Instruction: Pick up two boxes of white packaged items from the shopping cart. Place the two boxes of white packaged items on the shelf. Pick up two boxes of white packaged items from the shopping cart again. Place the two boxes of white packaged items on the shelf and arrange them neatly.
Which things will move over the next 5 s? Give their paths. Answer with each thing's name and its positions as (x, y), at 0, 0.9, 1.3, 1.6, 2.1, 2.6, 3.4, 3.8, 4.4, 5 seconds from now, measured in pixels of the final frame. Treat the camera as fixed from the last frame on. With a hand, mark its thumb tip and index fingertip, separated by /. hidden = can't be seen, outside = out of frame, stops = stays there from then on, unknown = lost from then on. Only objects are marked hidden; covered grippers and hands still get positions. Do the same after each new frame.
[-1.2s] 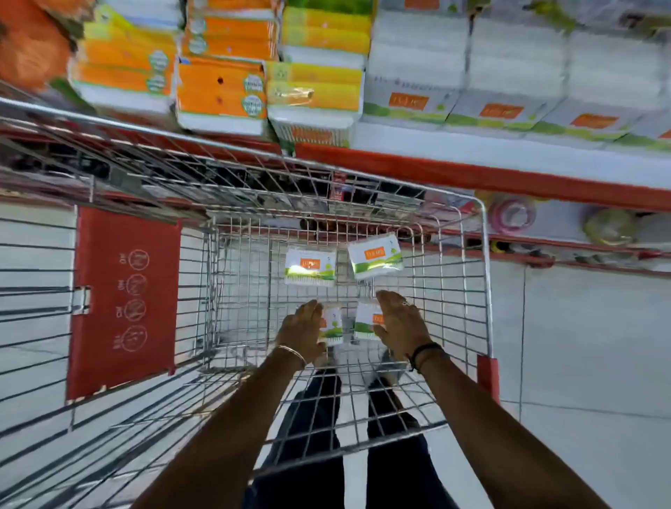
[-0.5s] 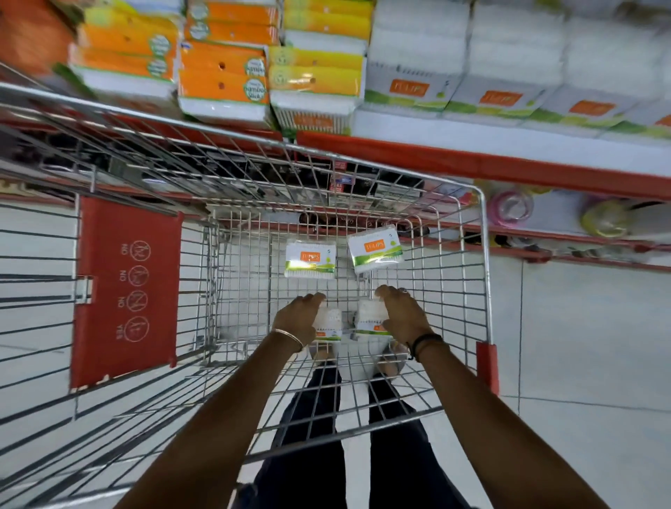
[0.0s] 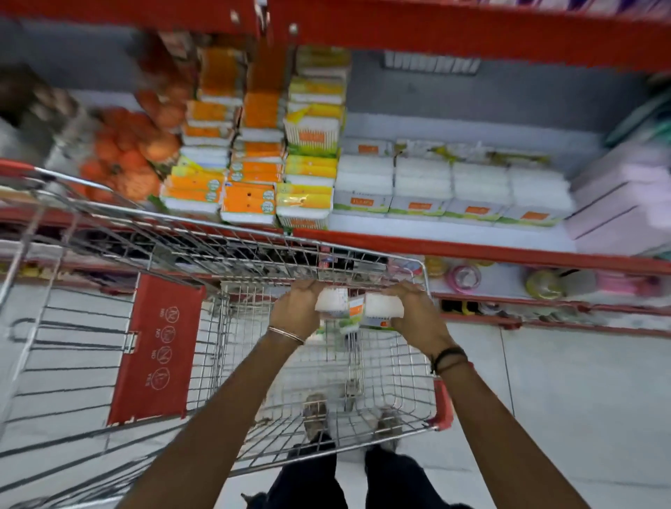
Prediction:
white box with orange and green label: (331, 303) (372, 212) (360, 212) stops
white box with orange and green label: (383, 310) (412, 214) (419, 216) stops
white box with orange and green label: (316, 334) (316, 334) (316, 334) (316, 334) (316, 334) (314, 331) (423, 254) (525, 231) (498, 219) (487, 218)
white box with orange and green label: (353, 316) (353, 316) (353, 316) (353, 316) (353, 316) (350, 330) (478, 257) (548, 232) (538, 226) (537, 225)
left hand: (313, 311)/(323, 283) (345, 216)/(365, 192) (344, 248)/(350, 239) (312, 308)/(315, 294) (302, 342)/(305, 303) (300, 333)/(308, 315) (397, 260)/(411, 226) (494, 238)/(512, 205) (479, 224)/(494, 202) (467, 231)/(459, 233)
right hand: (396, 321)/(384, 292) (427, 225)/(414, 199) (392, 255)/(391, 241) (362, 311)/(359, 296) (357, 320)/(351, 291) (366, 329)/(354, 310) (491, 273)/(486, 236) (569, 246)/(559, 212) (556, 235)/(543, 206) (560, 228)/(524, 243)

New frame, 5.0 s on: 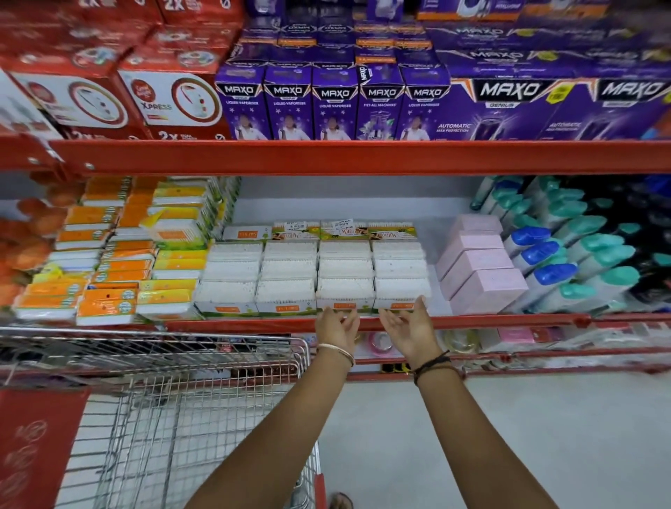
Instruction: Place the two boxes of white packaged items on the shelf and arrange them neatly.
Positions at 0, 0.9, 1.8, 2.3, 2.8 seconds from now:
left hand: (333, 307)/(333, 307) (212, 309)/(232, 310) (244, 281)/(238, 252) (248, 277)/(239, 249) (317, 292)/(312, 260)
right hand: (416, 296)/(398, 310) (310, 300)/(290, 313) (263, 281)/(279, 254) (270, 277)/(283, 250) (362, 282)/(374, 260)

